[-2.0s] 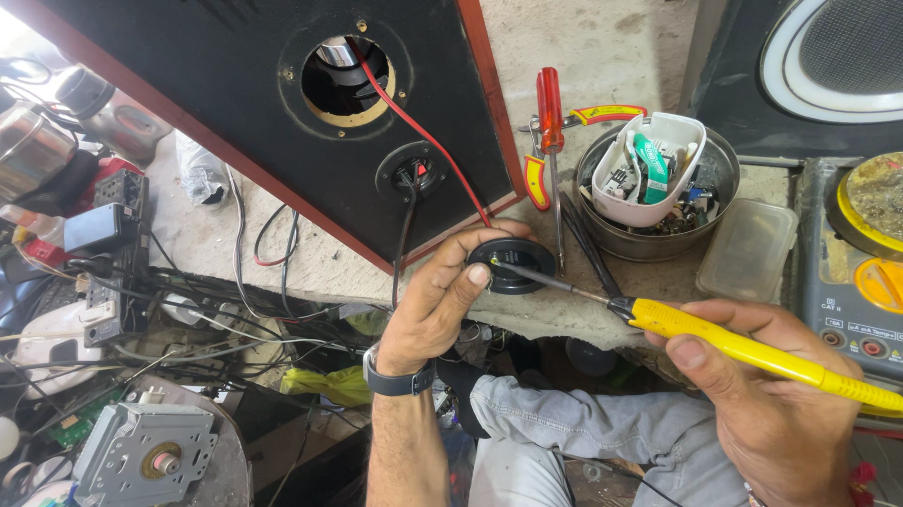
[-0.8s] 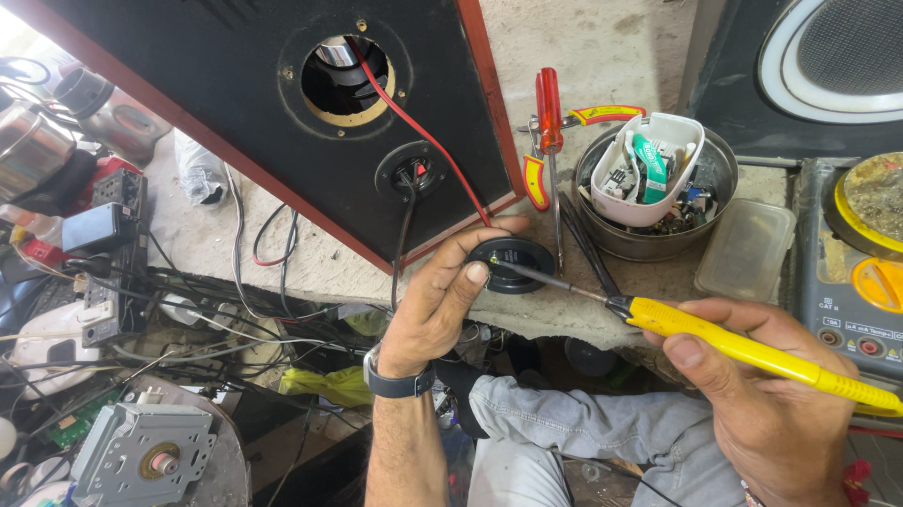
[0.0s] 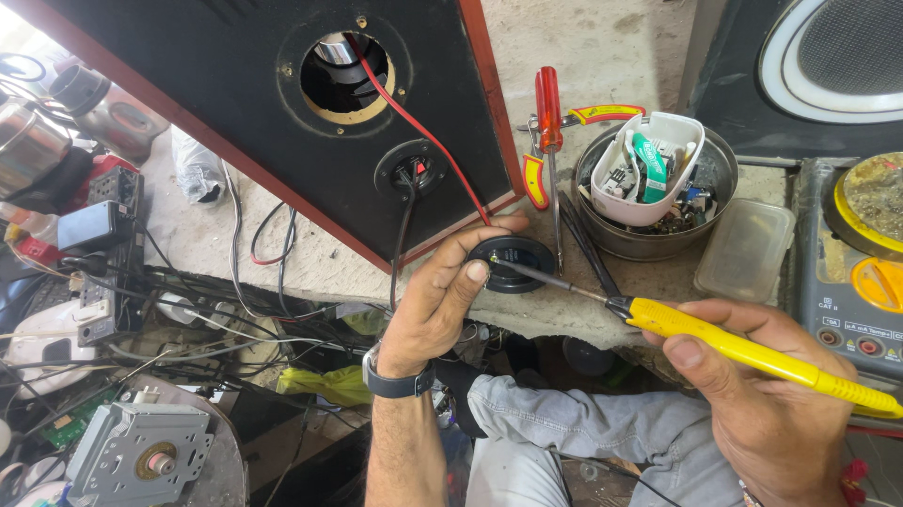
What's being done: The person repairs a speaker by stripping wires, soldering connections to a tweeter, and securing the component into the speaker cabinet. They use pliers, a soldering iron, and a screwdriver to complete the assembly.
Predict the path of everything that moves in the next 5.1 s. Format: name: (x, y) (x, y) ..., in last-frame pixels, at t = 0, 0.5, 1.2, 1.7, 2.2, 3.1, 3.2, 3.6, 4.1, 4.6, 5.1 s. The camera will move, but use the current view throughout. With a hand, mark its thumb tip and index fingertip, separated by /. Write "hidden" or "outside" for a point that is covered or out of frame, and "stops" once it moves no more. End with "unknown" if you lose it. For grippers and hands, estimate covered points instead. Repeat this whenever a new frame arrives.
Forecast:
yellow soldering iron: (713, 335) (851, 406) (886, 411) hidden hidden outside outside hidden hidden hidden hidden
left hand: (485, 265)/(510, 232) (489, 267)/(509, 234) (485, 263)/(511, 224) (488, 260)/(514, 223) (488, 257)/(513, 224) (489, 251)/(512, 217) (484, 254)/(509, 220) (473, 262)/(503, 216) (479, 254)/(500, 197) (472, 259)/(494, 198) (461, 254)/(492, 198)
right hand: (682, 345)/(686, 310) (882, 434)/(850, 407) outside/(890, 423) unknown

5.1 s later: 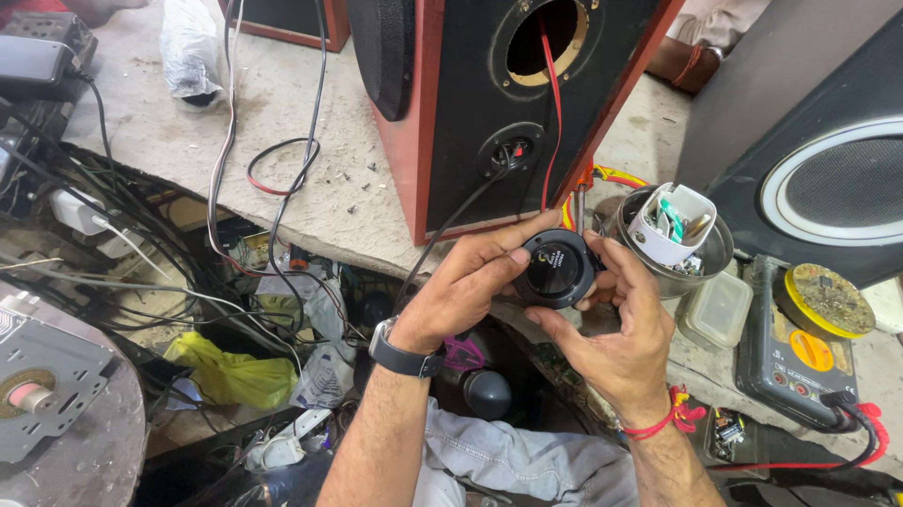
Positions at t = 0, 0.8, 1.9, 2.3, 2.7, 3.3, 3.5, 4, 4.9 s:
round black tweeter: (555, 268) (552, 258) (538, 249) (538, 250) (537, 250) (528, 256) (536, 261) (542, 262) (555, 256)
left hand: (526, 254)/(558, 217) (547, 305)/(524, 179) (557, 271)/(495, 183) (557, 272)/(496, 183) (561, 275)/(487, 180) (563, 283)/(496, 176) (557, 297)/(514, 180) (552, 294)/(552, 204) (548, 184)/(578, 218)
right hand: (535, 316)/(607, 242) (556, 301)/(612, 228) (579, 274)/(593, 236) (576, 276)/(591, 245) (574, 283)/(595, 251) (567, 296)/(592, 258) (583, 293)/(608, 254) (561, 280)/(577, 248) (563, 268)/(581, 245)

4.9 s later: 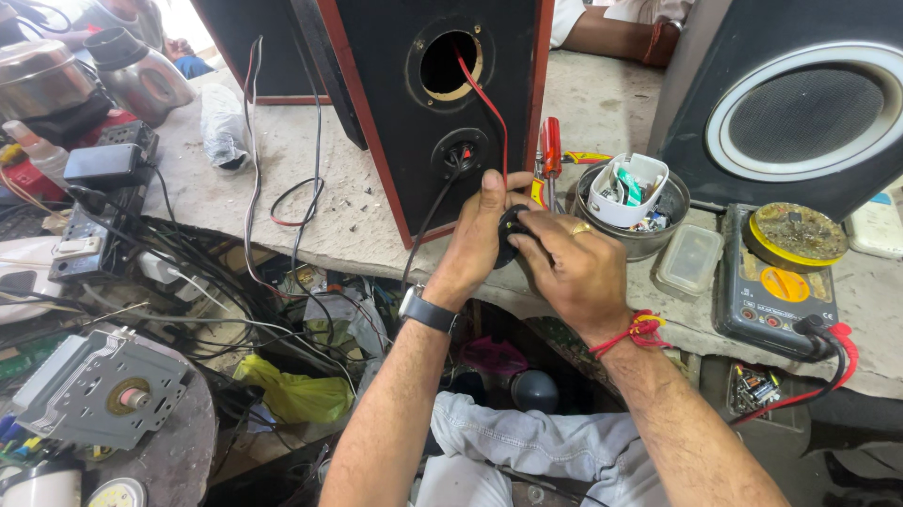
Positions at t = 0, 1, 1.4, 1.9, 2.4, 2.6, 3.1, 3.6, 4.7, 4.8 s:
short thin bare wire: hidden hidden hidden hidden hidden hidden hidden (519, 253) (548, 236) (550, 241)
left hand: (489, 173)/(539, 198) (490, 177)/(541, 205) (491, 180)/(541, 207) (481, 181)/(519, 168) (478, 199)/(512, 151) (475, 198)/(508, 151) (483, 204)/(509, 153) (489, 203)/(509, 154) (487, 195)/(509, 158) (486, 195)/(507, 158)
right hand: (516, 241)/(525, 218) (520, 227)/(527, 221) (519, 228)/(527, 221) (603, 222)/(608, 232) (598, 212)/(600, 218) (599, 210)/(591, 227) (536, 225)/(542, 226) (528, 231)/(544, 240) (579, 215)/(584, 237) (581, 215)/(588, 246)

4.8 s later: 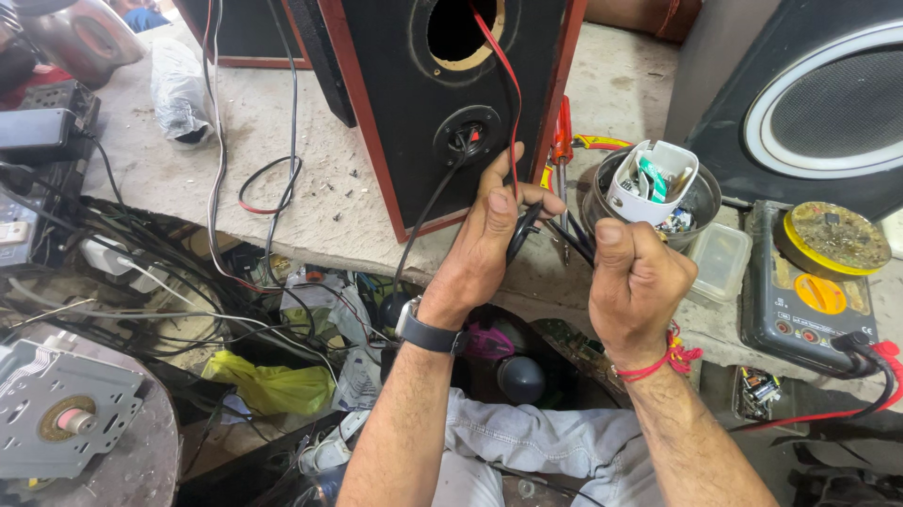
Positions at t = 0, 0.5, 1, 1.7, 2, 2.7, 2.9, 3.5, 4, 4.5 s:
round black tweeter: (523, 230) (522, 229) (527, 225) hidden hidden hidden hidden (532, 233) (552, 272) (588, 320)
left hand: (498, 195)/(515, 145) (494, 192)/(520, 147) (503, 191)/(529, 150) (514, 197)/(517, 147) (513, 197)/(510, 144) (513, 200)/(517, 147) (516, 199)/(520, 146) (500, 206)/(534, 158) (538, 196)/(551, 172) (554, 250)/(565, 187)
right hand: (603, 217)/(608, 250) (599, 229)/(604, 255) (532, 235)/(543, 227) (529, 230)/(539, 235) (533, 231)/(537, 234) (528, 230)/(531, 230) (524, 230)/(528, 230) (534, 253)/(548, 237) (571, 331)/(575, 305) (607, 378)/(595, 374)

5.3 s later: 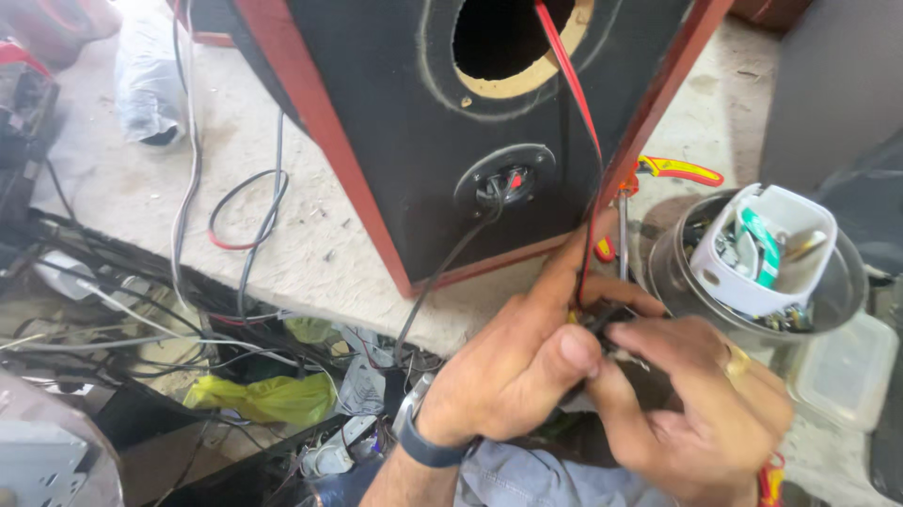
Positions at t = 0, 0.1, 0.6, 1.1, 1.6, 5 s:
round black tweeter: (600, 331) (592, 310) (584, 312) (627, 303) hidden (552, 230)
short thin bare wire: (628, 358) (619, 338) (604, 363) hidden hidden (577, 319)
left hand: (579, 345)/(596, 224) (577, 335)/(594, 217) (561, 319)/(587, 223) (600, 384)/(589, 216) (599, 355)/(595, 228) (541, 216)/(567, 222)
right hand: (599, 347)/(630, 327) (597, 342)/(626, 322) (657, 369)/(656, 350) (600, 389)/(631, 356) (599, 356)/(635, 359) (599, 352)/(615, 348)

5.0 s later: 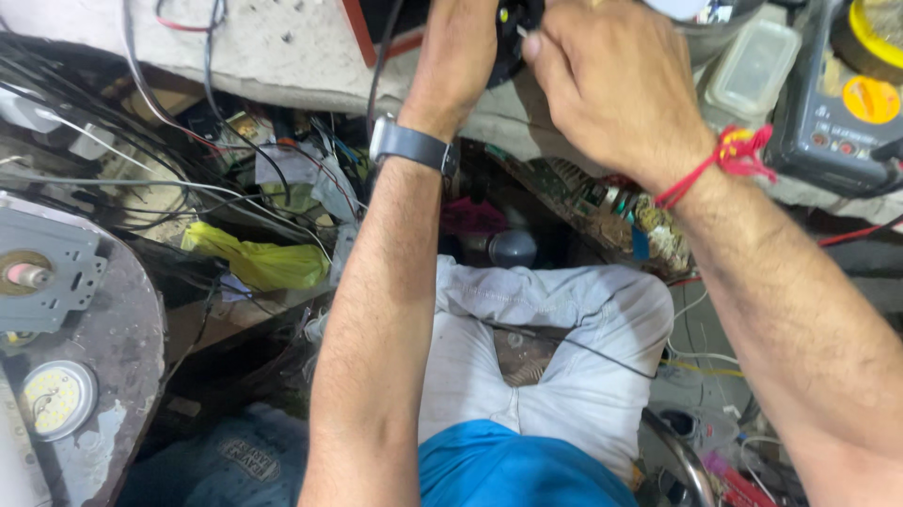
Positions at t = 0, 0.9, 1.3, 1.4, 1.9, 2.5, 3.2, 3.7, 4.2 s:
round black tweeter: (508, 35) (496, 58) (507, 60) (508, 60) (525, 79) (524, 52) (524, 18) (524, 18) hidden
short thin bare wire: (523, 31) (637, 55) (655, 93) (674, 75) hidden hidden hidden hidden hidden
left hand: outside outside outside outside outside (309, 182)/(333, 190) (319, 248)/(326, 251) (292, 245)/(318, 256) (339, 231)/(339, 229)
right hand: (543, 54)/(557, 62) (641, 93)/(655, 61) (672, 103)/(707, 103) (670, 99)/(706, 90) (614, 286)/(626, 275) (598, 376)/(602, 374) (592, 359)/(596, 365) (589, 354)/(598, 363) (596, 353)/(606, 365)

